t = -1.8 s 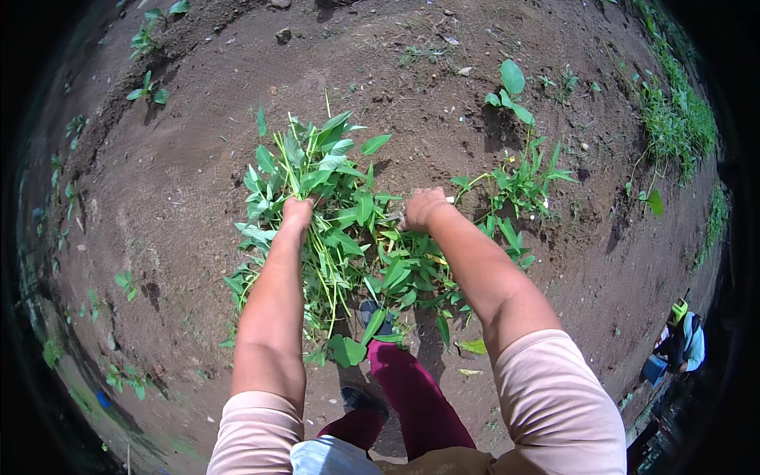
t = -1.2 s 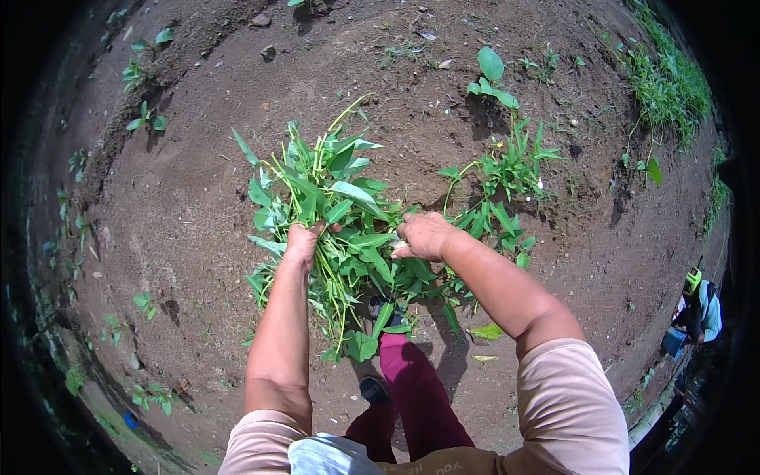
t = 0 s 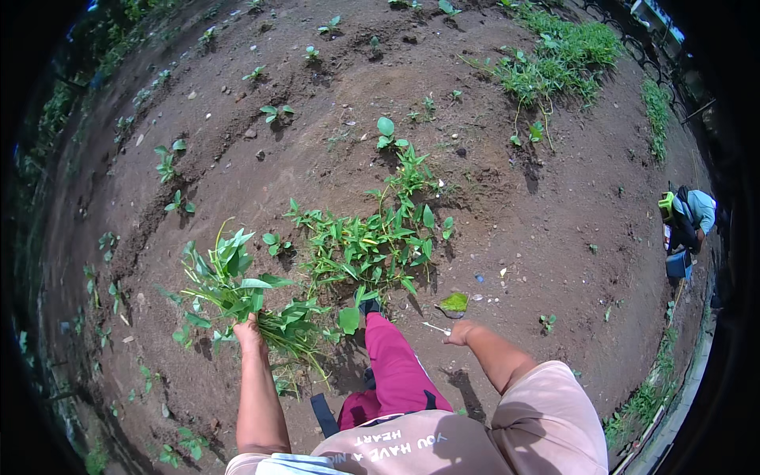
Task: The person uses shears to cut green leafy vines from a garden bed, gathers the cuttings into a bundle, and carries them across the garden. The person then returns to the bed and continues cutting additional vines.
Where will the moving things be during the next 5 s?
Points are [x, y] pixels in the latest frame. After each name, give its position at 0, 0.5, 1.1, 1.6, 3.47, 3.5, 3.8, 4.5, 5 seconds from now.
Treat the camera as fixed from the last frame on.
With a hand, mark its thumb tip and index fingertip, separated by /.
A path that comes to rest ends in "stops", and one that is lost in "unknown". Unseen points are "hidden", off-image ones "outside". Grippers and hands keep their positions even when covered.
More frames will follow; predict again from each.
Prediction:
bundle of green leafy vine cuttings: [243, 297] [289, 316] [434, 244] [540, 167] [626, 59] [625, 58] [625, 51] [631, 48] [628, 39]
white-handled shears: [441, 330] [444, 341] [527, 273] [605, 193] [644, 80] [643, 80] [641, 70] [645, 64] [641, 52]
left hand: [254, 306]/[250, 303] [307, 321]/[309, 317] [443, 247]/[442, 241] [543, 166]/[546, 166] [631, 67]/[631, 68] [631, 66]/[631, 67] [630, 56]/[629, 56] [634, 52]/[634, 53] [631, 43]/[631, 43]
right hand: [442, 343]/[453, 334] [437, 348]/[443, 348] [534, 257]/[513, 276] [611, 181]/[598, 193] [644, 76]/[640, 79] [644, 75]/[640, 78] [643, 66]/[638, 69] [646, 61]/[642, 63] [642, 49]/[639, 52]

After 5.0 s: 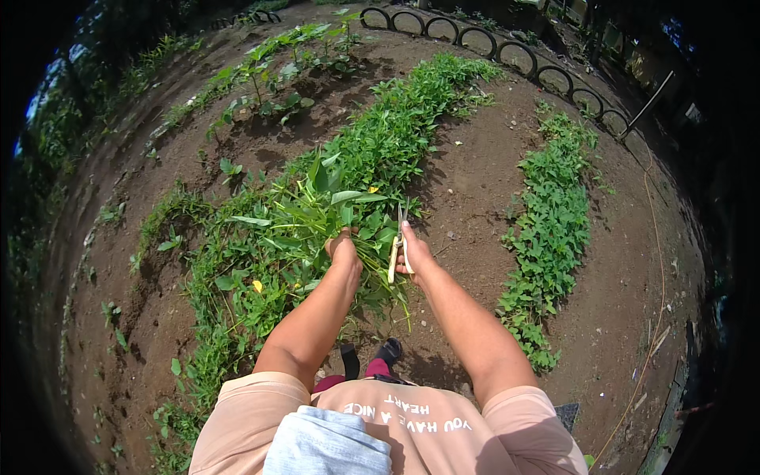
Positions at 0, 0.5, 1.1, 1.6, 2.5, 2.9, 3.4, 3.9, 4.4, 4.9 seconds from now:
bundle of green leafy vine cuttings: [329, 222] [395, 133] [453, 82] [464, 59] [456, 47] [468, 64] [469, 106] [466, 95] [468, 57] [484, 61]
white-handled shears: [399, 242] [451, 151] [492, 99] [504, 75] [504, 67] [500, 87] [496, 110] [497, 96] [499, 71] [510, 61]
left hand: [349, 225]/[349, 228] [409, 138]/[410, 142] [463, 88]/[465, 90] [471, 63]/[474, 66] [459, 48]/[456, 50] [472, 70]/[470, 67] [478, 111]/[471, 107] [471, 97]/[465, 99] [475, 61]/[473, 62] [484, 59]/[486, 62]
right hand: [404, 223]/[392, 243] [456, 135]/[445, 152] [494, 90]/[487, 100] [505, 67]/[500, 76] [505, 62]/[502, 69] [500, 83]/[498, 89] [496, 106]/[494, 113] [497, 93]/[495, 98] [498, 68]/[497, 73] [510, 61]/[508, 62]

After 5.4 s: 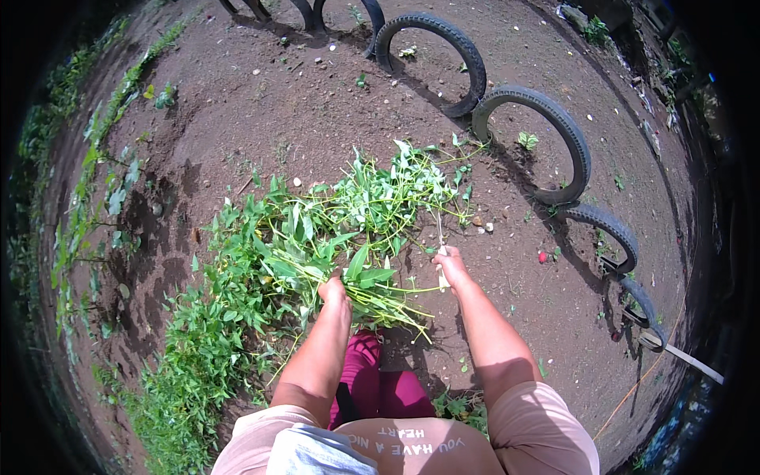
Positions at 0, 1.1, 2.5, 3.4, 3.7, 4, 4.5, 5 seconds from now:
bundle of green leafy vine cuttings: [332, 271] [347, 220] [379, 231] [366, 212] [405, 145] [420, 55] outside outside
white-handled shears: [442, 254] [392, 198] [401, 221] [398, 225] [452, 171] [472, 92] outside outside
wooden-handled digging knife: [332, 305] [332, 305] [332, 305] [339, 217] [373, 148] [382, 55] outside outside
left hand: [337, 267]/[334, 270] [354, 221]/[337, 233] [345, 328]/[331, 328] [358, 231]/[354, 224] [397, 168]/[388, 158] [408, 79]/[401, 70] outside outside
right hand: [433, 258]/[440, 250] [389, 205]/[393, 193] [390, 221]/[391, 210] [388, 218]/[384, 208] [434, 151]/[427, 142] [454, 59]/[439, 60] outside outside

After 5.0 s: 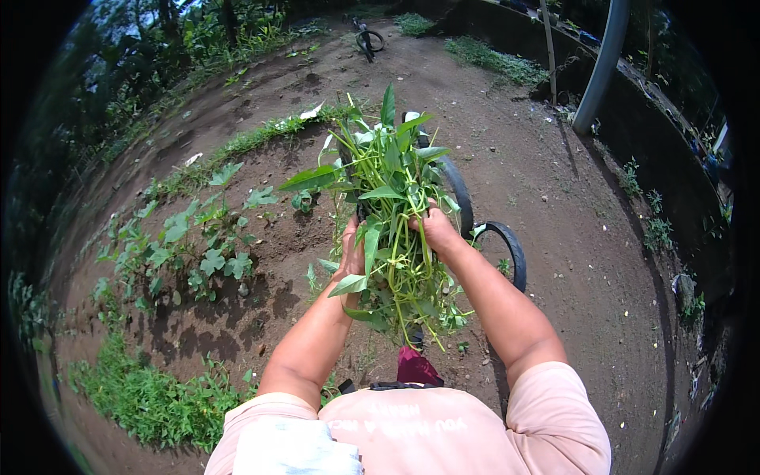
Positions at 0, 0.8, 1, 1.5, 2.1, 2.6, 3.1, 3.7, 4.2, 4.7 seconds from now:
bundle of green leafy vine cuttings: [394, 211] [342, 95] [345, 80] [339, 56] [361, 28] [374, 22] [389, 22] [397, 16] [397, 12] [404, 9]
white-handled shears: [426, 232] [361, 97] [360, 84] [348, 58] [369, 31] [381, 25] [395, 25] [402, 17] [402, 14] [408, 10]
wooden-handled digging knife: [354, 190] [328, 81] [326, 70] hidden hidden [367, 18] hidden hidden [393, 9] [399, 6]
left hand: [370, 215]/[377, 203] [328, 101]/[330, 97] [334, 85]/[336, 82] [330, 57]/[337, 57] [354, 24]/[359, 26] [369, 18]/[374, 20] [386, 20]/[389, 21] [393, 16]/[396, 17] [394, 11]/[397, 12] [401, 7]/[403, 8]
right hand: [400, 217]/[409, 203] [346, 92]/[350, 86] [349, 77]/[354, 75] [341, 52]/[345, 53] [363, 25]/[369, 26] [377, 21]/[384, 20] [392, 21]/[396, 23] [398, 14]/[401, 16] [398, 11]/[401, 13] [404, 8]/[407, 10]

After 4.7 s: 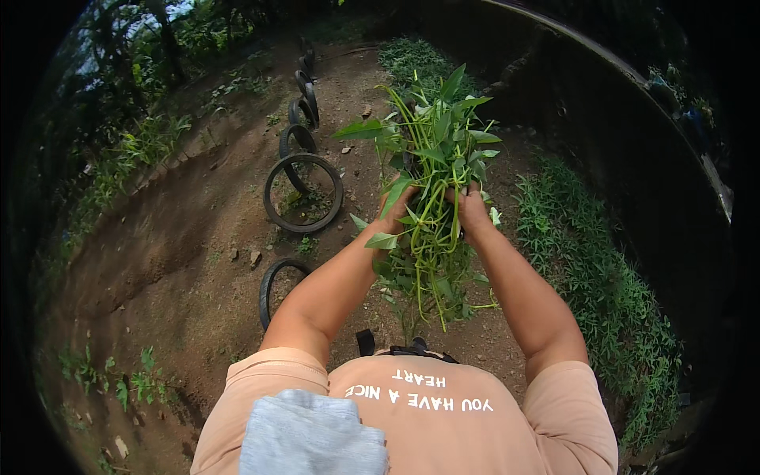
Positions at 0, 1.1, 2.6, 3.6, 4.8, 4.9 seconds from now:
bundle of green leafy vine cuttings: [435, 188] [395, 62] [364, 27] [354, 14] [338, 13] [337, 13]
white-handled shears: [461, 204] [407, 67] [370, 31] [358, 18] [341, 15] [340, 16]
wooden-handled digging knife: [407, 160] [380, 49] [358, 20] [351, 9] [335, 10] [333, 10]
left hand: [420, 180]/[429, 181] [388, 60]/[393, 61] [360, 25]/[361, 26] [352, 13]/[353, 14] [337, 12]/[337, 13] [334, 12]/[334, 13]
right hand: [441, 187]/[452, 180] [397, 60]/[401, 61] [366, 27]/[369, 28] [356, 14]/[359, 16] [340, 13]/[342, 14] [337, 13]/[340, 14]

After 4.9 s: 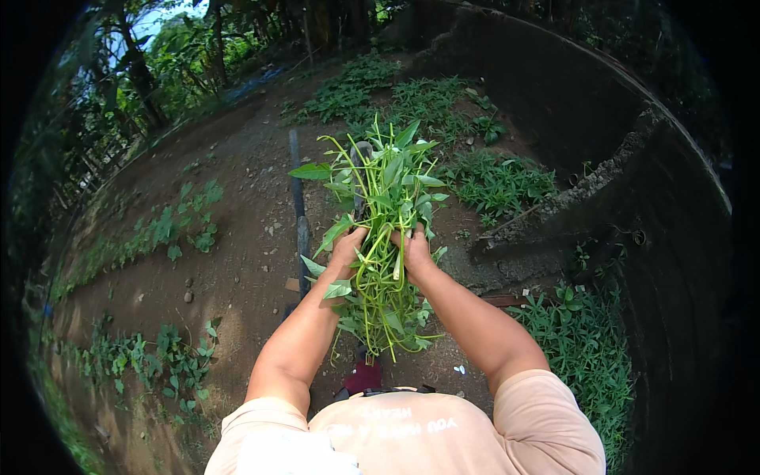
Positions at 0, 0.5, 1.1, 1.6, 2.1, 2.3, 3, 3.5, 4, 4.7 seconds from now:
bundle of green leafy vine cuttings: [382, 228] [369, 137] [341, 94] [327, 77] [308, 71] [300, 70] [279, 71] [255, 75] [259, 68] [260, 62]
white-handled shears: [400, 253] [378, 156] [350, 103] [335, 84] [317, 76] [307, 73] [285, 74] [260, 76] [263, 69] [264, 64]
wooden-handled digging knife: [360, 192] [352, 111] [327, 78] [318, 67] [299, 64] [290, 64] [271, 67] [247, 72] [255, 63] [257, 58]
left hand: [366, 223]/[364, 214] [356, 129]/[356, 125] [331, 91]/[332, 90] [321, 73]/[321, 76] [303, 69]/[303, 71] [295, 69]/[294, 70] [275, 70]/[274, 72] [251, 74]/[251, 75] [256, 66]/[256, 67] [258, 61]/[258, 61]
right hand: [389, 228]/[400, 222] [370, 135]/[382, 136] [343, 92]/[350, 92] [329, 75]/[335, 76] [311, 71]/[314, 71] [302, 69]/[304, 69] [280, 70]/[283, 71] [256, 72]/[258, 74] [260, 66]/[262, 68] [261, 61]/[264, 61]

